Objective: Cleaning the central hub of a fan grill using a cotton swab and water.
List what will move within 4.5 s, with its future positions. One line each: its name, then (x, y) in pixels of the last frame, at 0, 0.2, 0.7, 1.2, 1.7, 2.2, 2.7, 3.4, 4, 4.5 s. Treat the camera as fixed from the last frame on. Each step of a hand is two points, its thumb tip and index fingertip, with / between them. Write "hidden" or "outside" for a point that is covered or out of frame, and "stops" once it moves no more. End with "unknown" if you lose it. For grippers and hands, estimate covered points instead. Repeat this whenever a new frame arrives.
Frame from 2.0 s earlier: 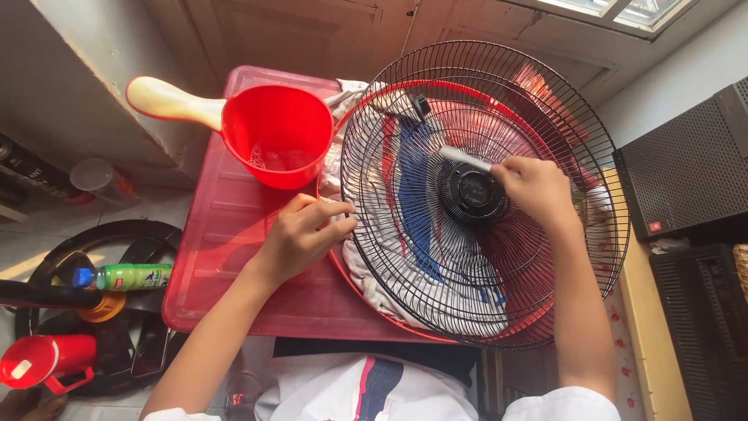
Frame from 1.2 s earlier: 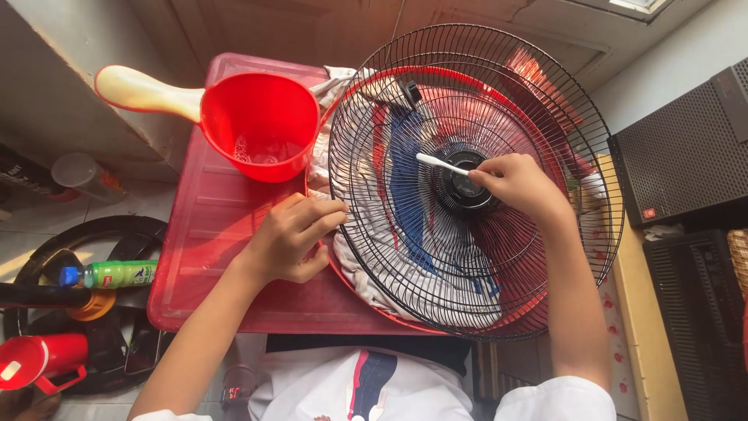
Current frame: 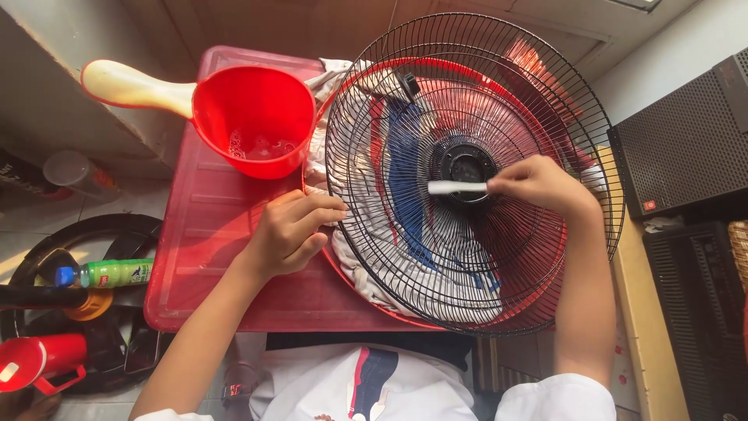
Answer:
white toothbrush: (463, 187) (456, 161) (486, 149) (526, 170) (507, 212) (450, 177) (474, 134) (485, 147) (477, 132) (438, 191)
black wire fan grill: (465, 171) (467, 172) (471, 174) (473, 177) (474, 174) (472, 174) (471, 176) (483, 186) (480, 191) (475, 191)
left hand: (321, 238)/(346, 216) (324, 235)/(347, 217) (329, 232)/(346, 218) (329, 234)/(347, 219) (332, 233)/(346, 217) (331, 233)/(345, 217) (334, 233)/(345, 216) (336, 245)/(352, 220) stops
right hand: (488, 187)/(487, 190) (482, 170)/(482, 170) (510, 159)/(511, 161) (552, 180)/(550, 183) (538, 207)/(528, 213) (477, 181)/(476, 184) (491, 147)/(492, 155) (505, 155)/(501, 164) (494, 144)/(493, 151) (469, 194)/(469, 202)

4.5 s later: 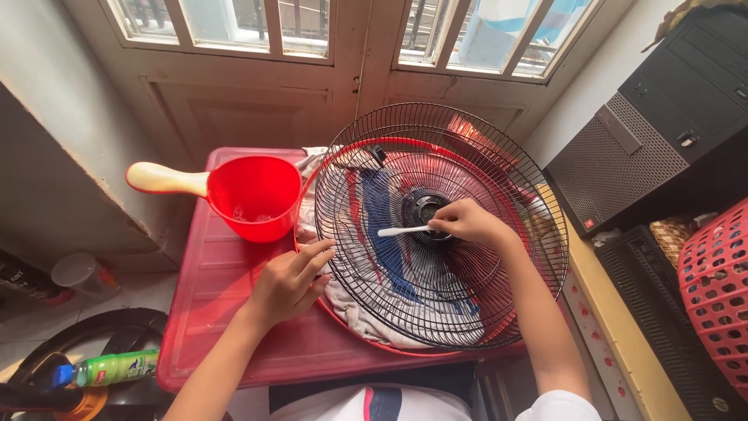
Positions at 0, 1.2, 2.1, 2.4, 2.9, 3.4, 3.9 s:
white toothbrush: (408, 229) (436, 185) (416, 233) (425, 268) (403, 231) (409, 269) (392, 248)
right hand: (433, 227)/(435, 235) (452, 188)/(455, 194) (441, 230)/(444, 237) (443, 257)/(452, 264) (425, 225)/(427, 233) (429, 258)/(436, 267) (414, 240)/(417, 247)

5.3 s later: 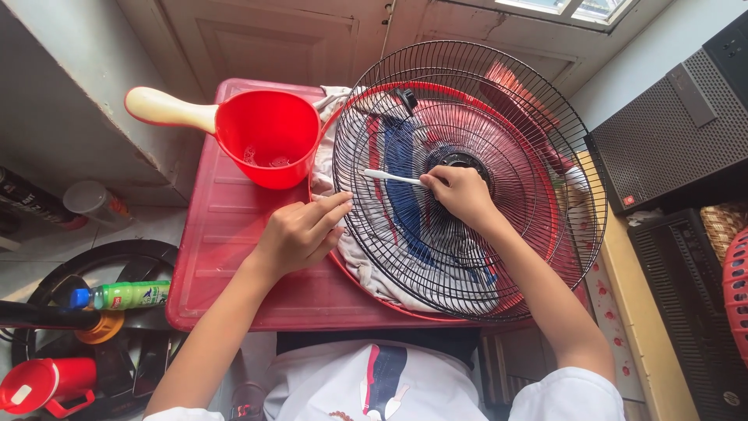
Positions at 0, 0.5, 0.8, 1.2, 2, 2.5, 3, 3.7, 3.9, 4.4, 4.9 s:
white toothbrush: (396, 178) (403, 202) (413, 233) (435, 248) (395, 136) (285, 55) (291, 123) (287, 131) (282, 133) hidden hidden
red water scoop with cream handle: (265, 137) (265, 137) (265, 137) (265, 137) (265, 137) (265, 137) (263, 128) (280, 139) (267, 140) (248, 174) (236, 165)
left hand: (340, 228)/(353, 203) (341, 228)/(352, 206) (341, 228)/(352, 206) (340, 228)/(353, 206) (336, 227)/(348, 202) (295, 180)/(235, 161) (308, 163)/(232, 114) (303, 183)/(239, 141) (292, 176)/(234, 134) (151, 273)/(73, 256) (166, 266)/(82, 248)
right hand: (424, 177)/(423, 183) (429, 203)/(431, 213) (438, 227)/(447, 239) (452, 233)/(463, 241) (425, 146)/(426, 145) (291, 101)/(279, 56) (284, 123)/(288, 126) (279, 137)/(282, 142) (276, 143)/(271, 145) unknown

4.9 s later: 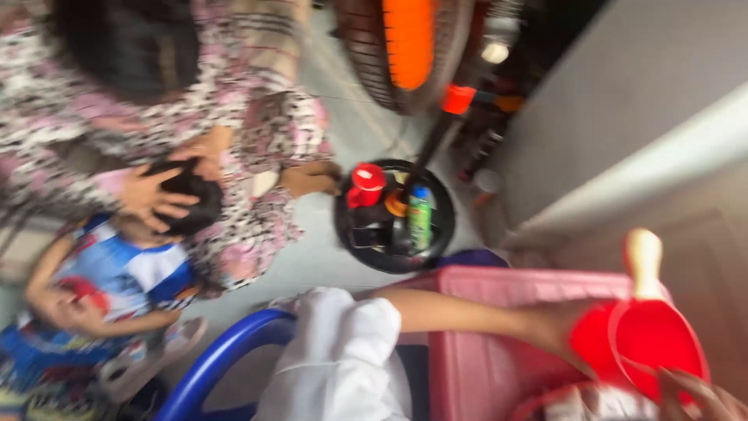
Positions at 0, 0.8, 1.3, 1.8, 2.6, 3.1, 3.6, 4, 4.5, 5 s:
white toothbrush: hidden (666, 388) (665, 398) (670, 393) outside outside outside outside outside outside
red water scoop with cream handle: (646, 345) (644, 374) (654, 384) (656, 382) (651, 383) stops
left hand: (524, 281)/(532, 226) (593, 400)/(628, 326) (601, 406)/(634, 333) (604, 407)/(638, 335) (607, 406)/(639, 338) (606, 405)/(641, 341) (604, 405)/(641, 339) (608, 402)/(646, 343) stops

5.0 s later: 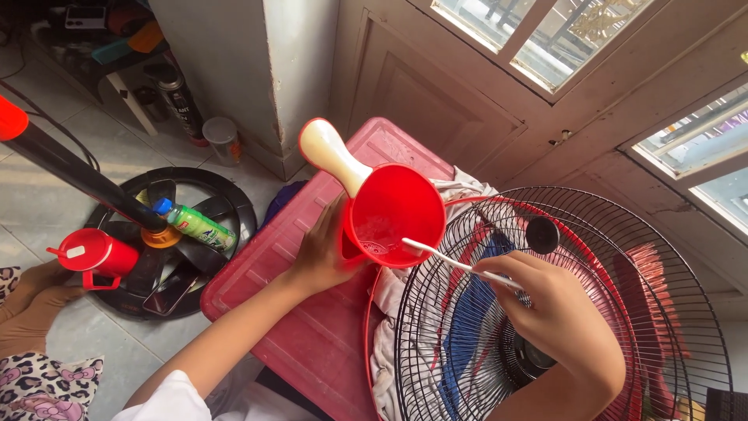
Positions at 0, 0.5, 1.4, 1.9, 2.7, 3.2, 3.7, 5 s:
white toothbrush: (459, 265) (443, 248) (550, 219) (553, 311) (511, 348) (553, 326) (551, 332) (536, 304)
red water scoop with cream handle: (392, 214) (391, 213) (373, 198) stops
left hand: (383, 256)/(363, 199) (388, 259)/(360, 191) (376, 276)/(352, 265) (391, 368)/(413, 375) (390, 388)/(405, 365) (390, 366)/(403, 362) (390, 357)/(402, 360) (393, 358)/(401, 361)
right hand: (490, 282)/(474, 273) (477, 264)/(468, 254) (576, 258)/(585, 242) (575, 342)/(567, 331) (546, 375)/(537, 367) (558, 358)/(555, 355) (562, 362)/(559, 358) (548, 332)/(541, 335)

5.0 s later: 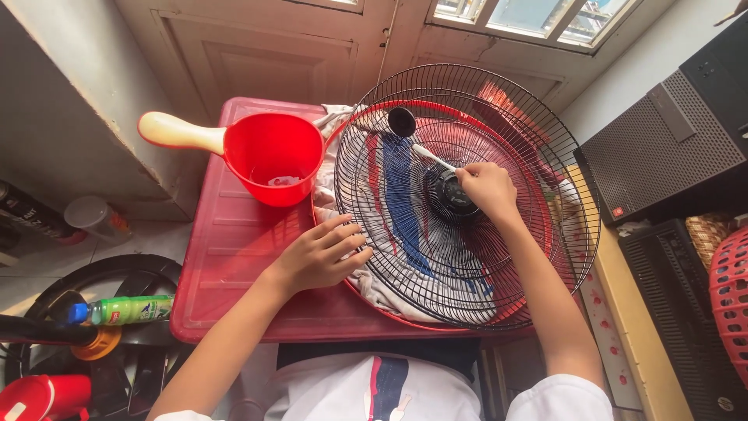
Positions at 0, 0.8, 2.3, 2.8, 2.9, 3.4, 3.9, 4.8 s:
white toothbrush: (438, 160) (456, 172) (508, 221) (490, 226) (486, 224) (460, 187) (456, 187) (465, 178)
left hand: (362, 256)/(368, 251) (361, 256)/(369, 251) (359, 251)/(368, 252) (354, 251)/(360, 241) (355, 252)/(360, 241) (352, 247)/(363, 237) (354, 247)/(364, 242) (349, 242)/(362, 240)
right hand: (456, 172)/(455, 179) (477, 180)/(475, 189) (533, 224)/(532, 232) (517, 235)/(513, 236) (511, 237)/(507, 241) (488, 192)/(488, 196) (477, 197)/(474, 207) (484, 192)/(479, 198)

